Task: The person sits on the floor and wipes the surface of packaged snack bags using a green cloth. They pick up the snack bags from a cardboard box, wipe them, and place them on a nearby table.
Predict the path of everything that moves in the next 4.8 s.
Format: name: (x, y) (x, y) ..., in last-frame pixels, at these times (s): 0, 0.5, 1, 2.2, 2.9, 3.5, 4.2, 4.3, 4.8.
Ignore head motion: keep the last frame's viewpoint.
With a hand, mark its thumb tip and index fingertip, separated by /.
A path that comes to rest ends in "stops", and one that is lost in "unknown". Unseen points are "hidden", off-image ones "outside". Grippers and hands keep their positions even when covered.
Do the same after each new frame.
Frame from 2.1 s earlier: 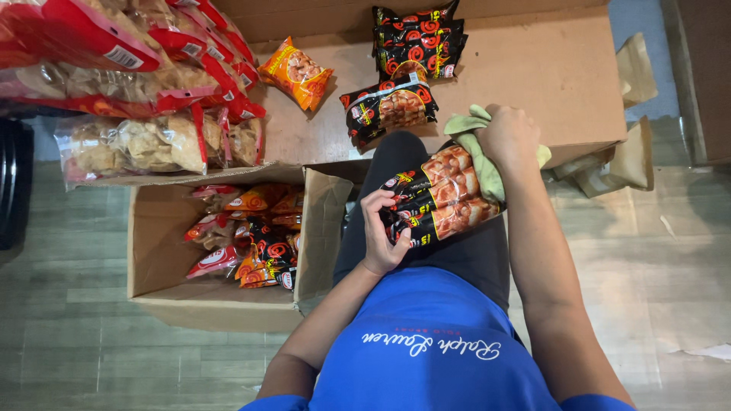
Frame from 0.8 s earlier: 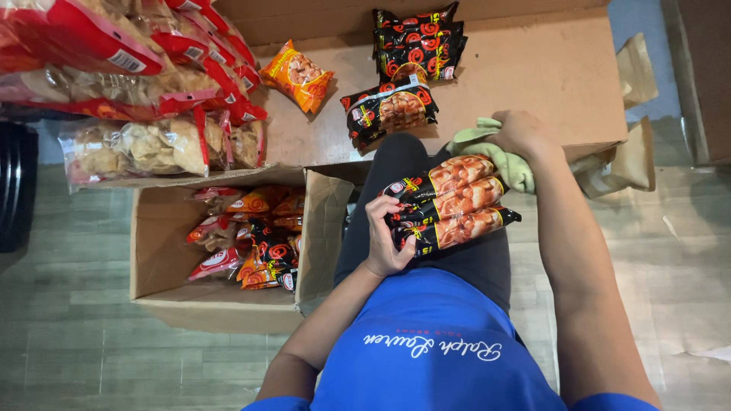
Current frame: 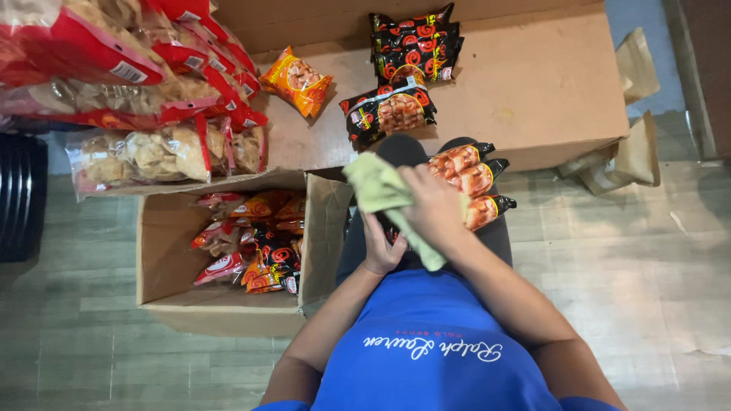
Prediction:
green cloth: (388, 201) (497, 155) (535, 127) (447, 145) (449, 167) (493, 129) (434, 135) (437, 140) (443, 145)
bundle of black snack bags: (449, 194) (436, 195) (435, 184) (397, 170) (387, 167) (390, 174) (385, 177) stops
left hand: (406, 239)/(380, 204) (408, 235)/(388, 213) (383, 207)/(375, 187) (428, 195)/(397, 138) (415, 182)/(389, 136) (408, 213)/(411, 154) (404, 204)/(401, 145) (403, 203)/(400, 145) (404, 192)/(395, 138)
right hand: (410, 210)/(398, 177) (511, 165)/(524, 146) (551, 163)/(560, 144) (461, 163)/(453, 139) (462, 193)/(454, 166) (506, 155)/(505, 128) (451, 163)/(443, 143) (455, 173)/(448, 149) (462, 166)/(456, 136)

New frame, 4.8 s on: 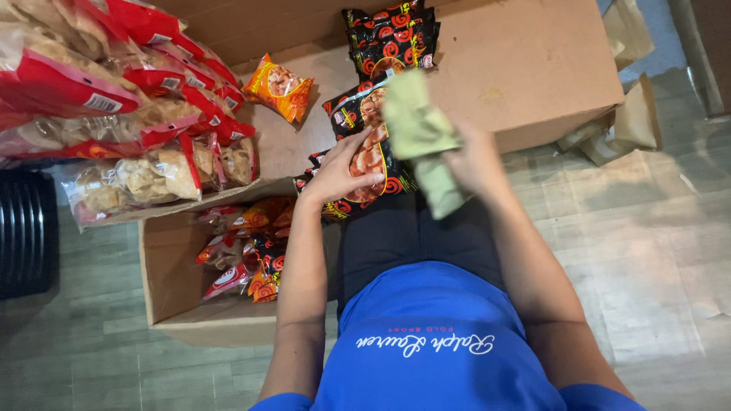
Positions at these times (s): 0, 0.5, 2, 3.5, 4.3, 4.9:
green cloth: (421, 135) (424, 107) (411, 123) (451, 151) (408, 156) (426, 224)
bundle of black snack bags: (364, 171) (362, 167) (373, 182) (386, 207) (388, 205) (362, 184)
left hand: (388, 187)/(374, 133) (387, 181)/(370, 132) (413, 216)/(393, 158) (416, 239)/(413, 209) (382, 271)/(375, 260) (377, 237)/(322, 158)
right hand: (443, 153)/(434, 123) (456, 132)/(442, 92) (427, 134)/(429, 106) (457, 145)/(454, 116) (395, 154)/(387, 145) (409, 211)/(397, 201)

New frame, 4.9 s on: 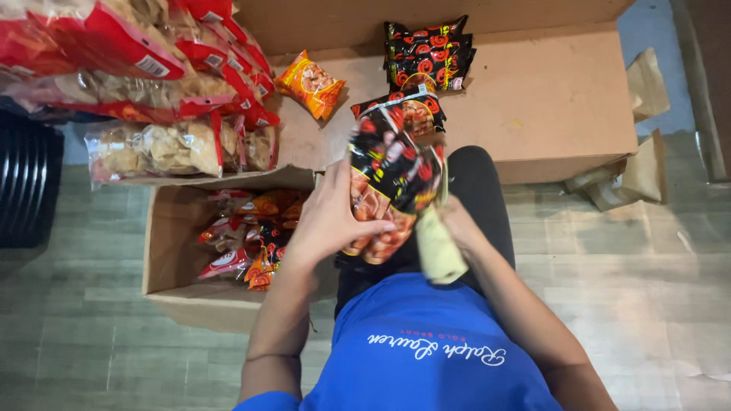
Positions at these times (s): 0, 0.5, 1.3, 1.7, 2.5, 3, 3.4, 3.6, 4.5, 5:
green cloth: (437, 237) (541, 143) (475, 176) (448, 197) (491, 196) (474, 207) (470, 191) (477, 203) (471, 196) (490, 240)
bundle of black snack bags: (391, 186) (431, 211) (434, 225) (424, 228) (426, 232) (418, 224) (413, 233) (418, 238) (422, 229) (426, 236)
left hand: (398, 239)/(355, 156) (444, 272)/(427, 195) (434, 283)/(447, 218) (444, 286)/(440, 228) (479, 248)/(464, 175) (443, 227)/(427, 171) (442, 240)/(434, 184) (447, 252)/(444, 198) (452, 234)/(441, 187) (464, 255)/(472, 192)
right hand: (423, 222)/(413, 211) (539, 150)/(559, 133) (465, 169)/(473, 159) (441, 196)/(453, 173) (485, 189)/(483, 184) (476, 200)/(484, 173) (462, 195)/(472, 162) (471, 216)/(481, 167) (467, 194)/(473, 174) (491, 225)/(478, 195)

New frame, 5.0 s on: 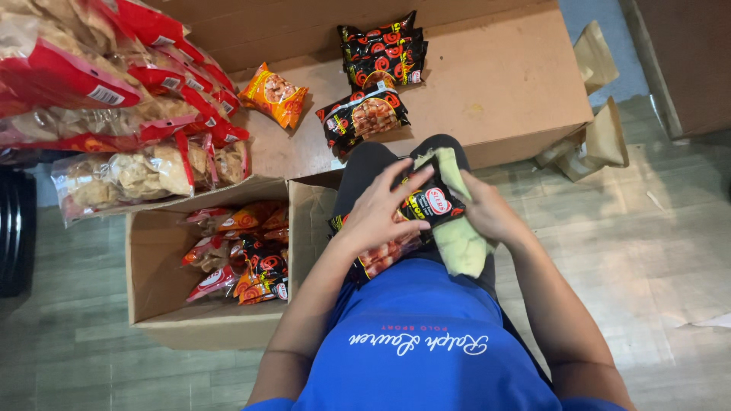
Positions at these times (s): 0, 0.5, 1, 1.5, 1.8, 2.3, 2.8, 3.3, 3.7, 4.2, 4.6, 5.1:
green cloth: (459, 219) (483, 126) (475, 172) (432, 191) (433, 207) (428, 199) (433, 211) (436, 187) (431, 214) (424, 180) (450, 188) (407, 161)
bundle of black snack bags: (395, 223) (397, 224) (393, 221) (381, 211) (374, 213) (376, 214) (371, 214) (378, 217) (372, 215) (378, 215) (371, 214) (350, 206)
left hand: (433, 235)/(433, 174) (435, 246)/(426, 176) (419, 230)/(405, 170) (403, 212)/(378, 157) (391, 206)/(365, 155) (392, 219)/(373, 159) (384, 209)/(362, 159) (391, 221)/(376, 163) (394, 209)/(368, 158) (396, 219)/(375, 163) (371, 209)/(353, 162) (323, 178)/(344, 176)
right hand: (458, 204)/(443, 177) (498, 138)/(499, 110) (478, 166)/(491, 148) (430, 177)/(438, 164) (427, 192)/(424, 183) (409, 184)/(398, 171) (421, 205)/(416, 188) (441, 185)/(437, 165) (425, 205)/(428, 184) (410, 170)/(408, 152) (449, 191)/(447, 168) (403, 171)/(423, 135)

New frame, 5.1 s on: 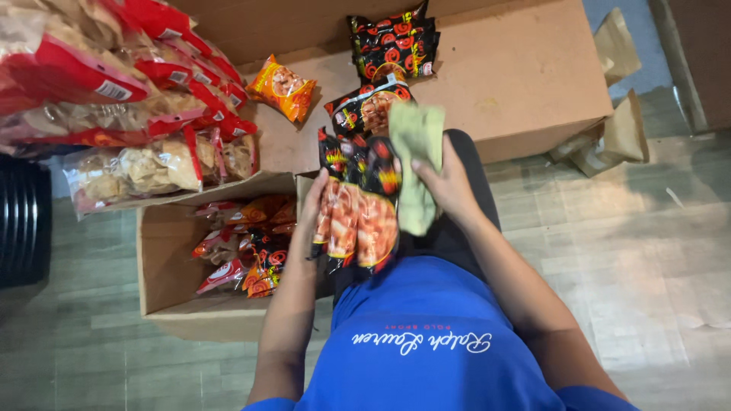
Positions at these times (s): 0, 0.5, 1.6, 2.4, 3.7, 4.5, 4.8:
green cloth: (416, 160) (391, 203) (393, 230) (393, 205) (438, 173) (424, 191) (417, 198)
bundle of black snack bags: (358, 205) (387, 209) (385, 201) (390, 203) (404, 197) stops
left hand: (330, 177)/(351, 175) (362, 176)/(385, 176) (365, 176)/(392, 179) (370, 170)/(399, 176) (409, 182)/(403, 156) (389, 189)/(389, 174) (379, 201)/(363, 179)
right hand: (412, 170)/(433, 133) (418, 208)/(405, 210) (423, 241)/(407, 243) (428, 222)/(406, 218) (434, 178)/(441, 158) (448, 207)/(454, 174) (464, 219)/(465, 199)

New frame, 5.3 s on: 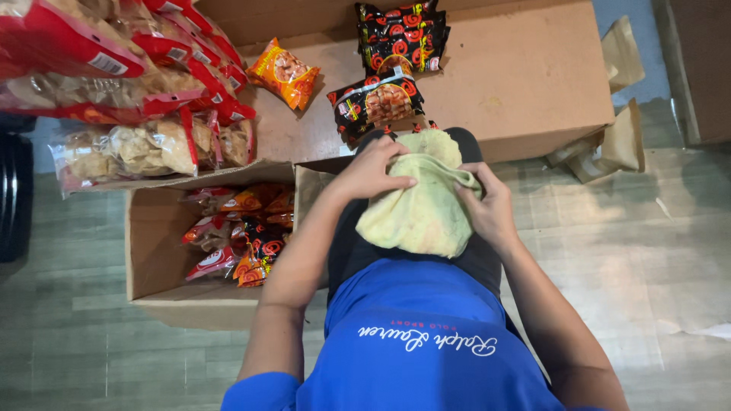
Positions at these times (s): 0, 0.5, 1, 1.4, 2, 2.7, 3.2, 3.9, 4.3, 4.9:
green cloth: (419, 196) (425, 179) (421, 180) (421, 172) (432, 164) (489, 157) (445, 165) (500, 198) (489, 166) (435, 198)
bundle of black snack bags: (409, 188) (409, 188) (409, 188) (409, 188) (409, 188) (409, 188) (416, 190) (444, 184) (424, 177) (423, 174)
left hand: (418, 191)/(412, 162) (405, 200)/(408, 157) (378, 226)/(383, 211) (393, 177)/(380, 152) (425, 204)/(429, 152) (446, 187)/(475, 146) (385, 191)/(384, 176) (416, 171)/(422, 166) (401, 171)/(424, 176) (407, 184)/(420, 182)
right hand: (457, 191)/(458, 177) (473, 174)/(489, 146) (468, 234)/(462, 222) (462, 170)/(471, 144) (480, 201)/(496, 154) (491, 155)/(481, 146) (457, 190)/(445, 161) (495, 206)/(527, 170) (491, 185)/(506, 143) (452, 221)/(430, 205)

